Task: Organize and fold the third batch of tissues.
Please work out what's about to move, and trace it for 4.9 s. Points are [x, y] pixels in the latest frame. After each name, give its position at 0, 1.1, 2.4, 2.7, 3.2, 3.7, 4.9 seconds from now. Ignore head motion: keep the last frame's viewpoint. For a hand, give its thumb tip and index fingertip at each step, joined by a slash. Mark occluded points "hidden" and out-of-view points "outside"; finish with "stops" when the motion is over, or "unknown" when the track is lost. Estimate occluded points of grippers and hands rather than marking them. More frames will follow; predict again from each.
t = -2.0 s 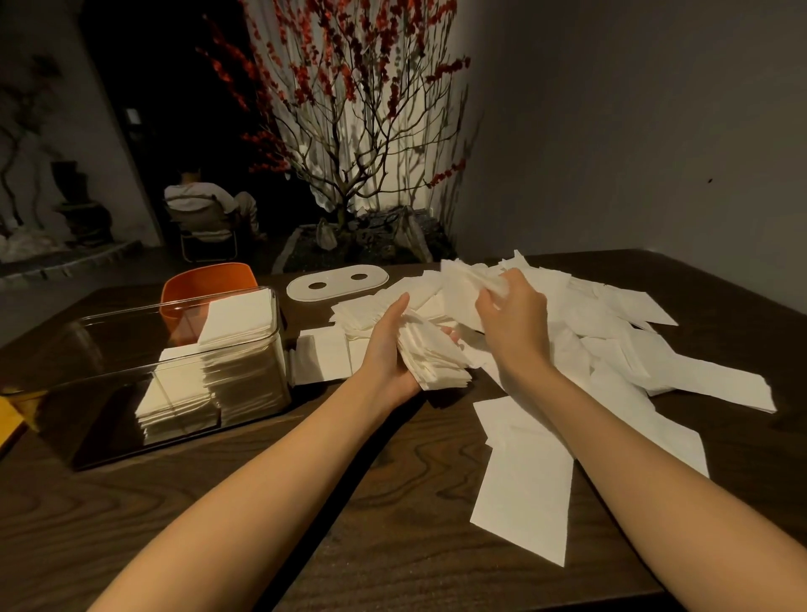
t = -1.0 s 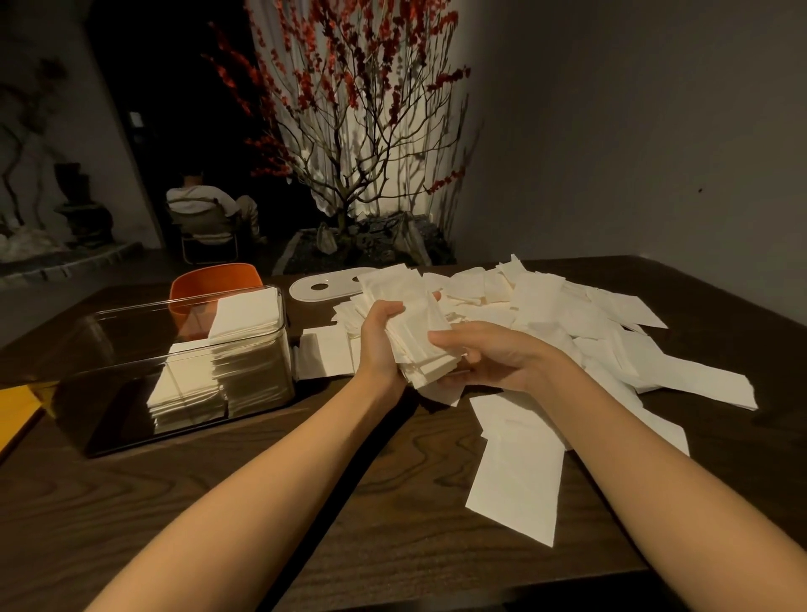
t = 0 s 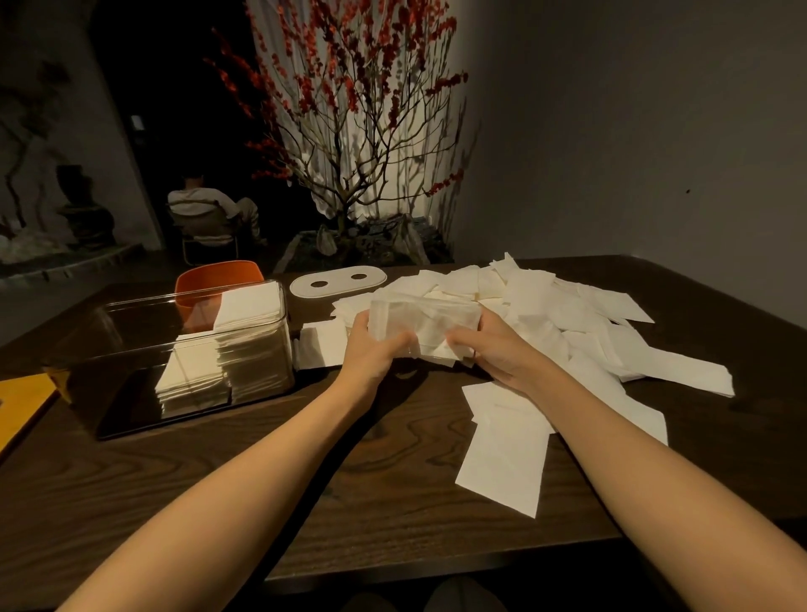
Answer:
stack of folded white tissues: [425, 327] [427, 345] [419, 357] [423, 360] [423, 360] [418, 356] [422, 351]
left hand: [420, 335]/[390, 307] [431, 372]/[422, 290] [422, 378]/[379, 294] [421, 374]/[423, 320] [410, 359]/[394, 315] [421, 374]/[371, 311] [398, 362]/[410, 297]
right hand: [439, 337]/[439, 302] [446, 303]/[437, 309] [434, 307]/[423, 308] [434, 311]/[423, 319] [447, 318]/[428, 315] [441, 301]/[407, 314] [443, 313]/[432, 314]

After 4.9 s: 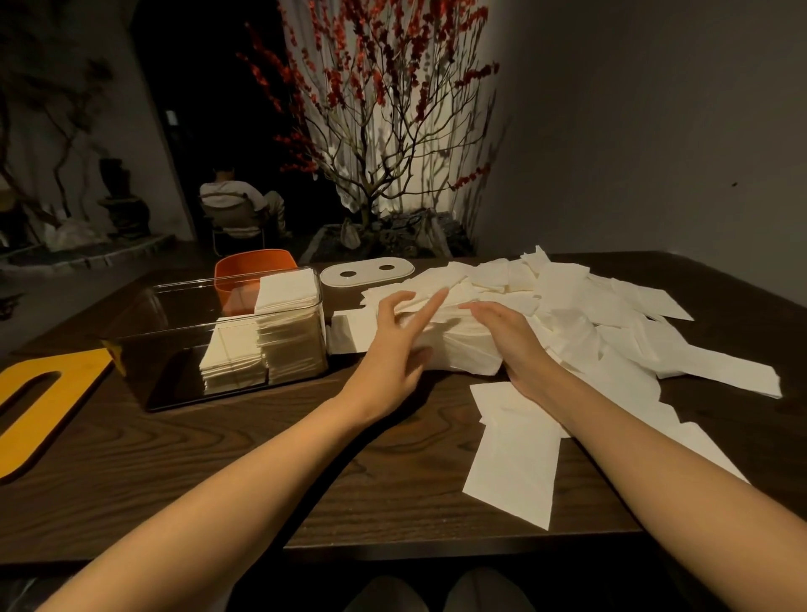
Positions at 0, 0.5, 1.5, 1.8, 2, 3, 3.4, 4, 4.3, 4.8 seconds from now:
stack of folded white tissues: [451, 341] [447, 337] [439, 337] [423, 334] [414, 333] [424, 334] [436, 342] [435, 339] [427, 341] [428, 338]
left hand: [427, 351]/[443, 286] [438, 337]/[402, 280] [435, 346]/[397, 291] [435, 347]/[397, 293] [433, 345]/[395, 290] [432, 348]/[397, 293] [425, 356]/[404, 303] [439, 354]/[404, 303] [422, 347]/[402, 310] [426, 349]/[404, 308]
right hand: [473, 305]/[463, 305] [478, 289]/[455, 293] [472, 302]/[468, 300] [420, 331]/[409, 306] [409, 328]/[405, 295] [396, 333]/[391, 280] [452, 360]/[449, 310] [438, 360]/[440, 310] [457, 351]/[461, 314] [465, 322]/[468, 320]

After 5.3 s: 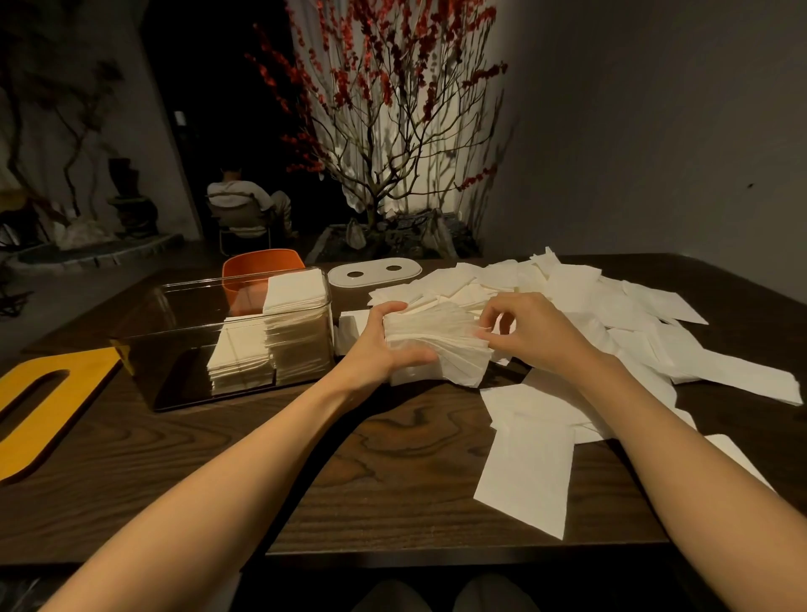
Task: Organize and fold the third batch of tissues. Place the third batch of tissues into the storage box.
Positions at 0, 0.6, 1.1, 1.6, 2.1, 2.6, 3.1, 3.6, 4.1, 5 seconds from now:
stack of folded white tissues: [436, 341] [436, 342] [435, 342] [437, 345] [438, 346] [442, 351] [440, 347] [448, 341] [407, 279] [232, 296]
left hand: [436, 351]/[408, 302] [438, 355]/[408, 302] [438, 355]/[409, 297] [440, 348]/[417, 306] [436, 358]/[410, 313] [439, 367]/[406, 305] [404, 374]/[401, 306] [438, 332]/[435, 326] [398, 262]/[389, 278] [238, 276]/[221, 289]
right hand: [471, 331]/[479, 327] [451, 333]/[448, 323] [447, 325]/[442, 320] [444, 337]/[453, 284] [455, 367]/[452, 313] [450, 374]/[454, 315] [450, 365]/[452, 315] [450, 331]/[459, 314] [427, 242]/[419, 274] [275, 274]/[283, 303]

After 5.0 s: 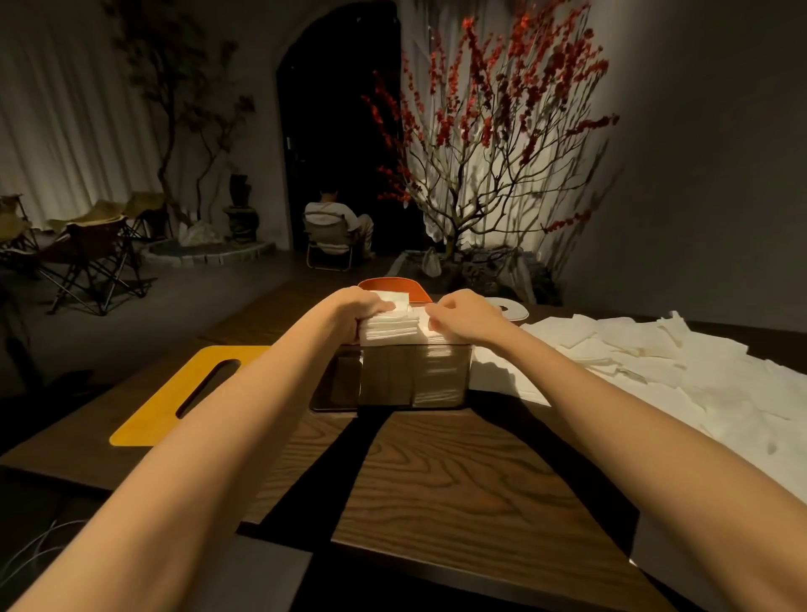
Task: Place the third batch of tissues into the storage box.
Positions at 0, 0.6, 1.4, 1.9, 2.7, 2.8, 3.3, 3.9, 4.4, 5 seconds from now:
stack of folded white tissues: [392, 322] [384, 340] stops
bunch of loose white tissues: hidden hidden hidden hidden hidden hidden [554, 359] [562, 344] [569, 346] [564, 372]
left hand: [396, 305]/[373, 312] [381, 331]/[363, 315] [403, 343]/[395, 324] [410, 314]/[409, 309] [556, 336]/[562, 329] [562, 342]/[568, 336] [534, 341]/[544, 341] [541, 325]/[554, 328] [537, 324]/[549, 321] [529, 345]/[545, 345]
right hand: [430, 308]/[431, 334] [433, 316]/[433, 323] [434, 323]/[430, 327] [440, 306]/[436, 306] [579, 326]/[573, 338] [590, 330]/[585, 340] [575, 361]/[566, 336] [581, 353]/[568, 321] [586, 345]/[575, 327] [585, 384]/[598, 371]

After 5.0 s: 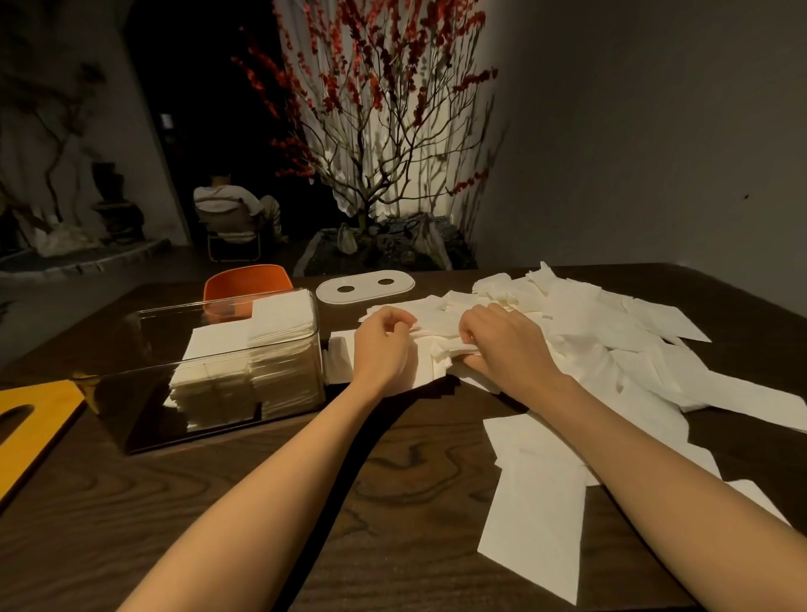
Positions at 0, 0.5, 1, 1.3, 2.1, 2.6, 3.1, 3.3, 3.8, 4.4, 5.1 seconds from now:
bunch of loose white tissues: [435, 344] [425, 343] [453, 325] [451, 322] [447, 332] [459, 326] [482, 315] [484, 311] [507, 294] [475, 308] [476, 318]
left hand: [396, 321]/[413, 318] [382, 317]/[401, 316] [419, 294]/[435, 292] [450, 315]/[436, 293] [456, 314]/[448, 298] [441, 299]/[426, 298] [461, 347]/[453, 335] [446, 327]/[441, 323] [389, 309]/[362, 294] [455, 292]/[449, 278] [498, 349]/[476, 289]
right hand: [454, 354]/[464, 338] [457, 332]/[449, 313] [474, 299]/[463, 296] [474, 296]/[463, 288] [452, 301]/[447, 297] [463, 306]/[466, 323] [498, 278]/[500, 280] [502, 279]/[501, 275] [520, 274]/[523, 271] [489, 291]/[498, 291] [484, 293]/[495, 308]

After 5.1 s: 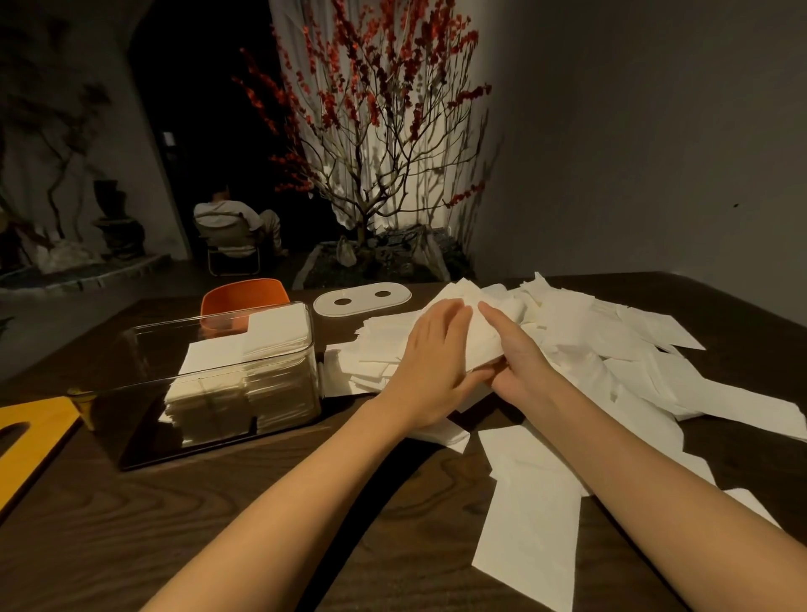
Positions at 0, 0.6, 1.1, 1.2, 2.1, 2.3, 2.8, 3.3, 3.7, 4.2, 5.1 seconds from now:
bunch of loose white tissues: [472, 328] [465, 332] [465, 332] [464, 335] [457, 332] [461, 331] [432, 341] [422, 351] [434, 348] [441, 343] [437, 350]
left hand: [493, 359]/[470, 300] [449, 308]/[442, 294] [465, 329]/[446, 294] [473, 337]/[453, 296] [420, 329]/[415, 324] [409, 312]/[408, 316] [412, 300]/[451, 318] [429, 329]/[425, 327] [437, 343]/[431, 327] [449, 349]/[451, 329] [427, 319]/[444, 323]
right hand: [479, 303]/[490, 317] [472, 312]/[479, 320] [456, 309]/[467, 322] [457, 305]/[466, 318] [459, 326]/[475, 313] [464, 322]/[481, 313] [435, 348]/[428, 296] [437, 384]/[416, 314] [440, 332]/[442, 301] [450, 326]/[461, 315] [452, 327]/[447, 329]

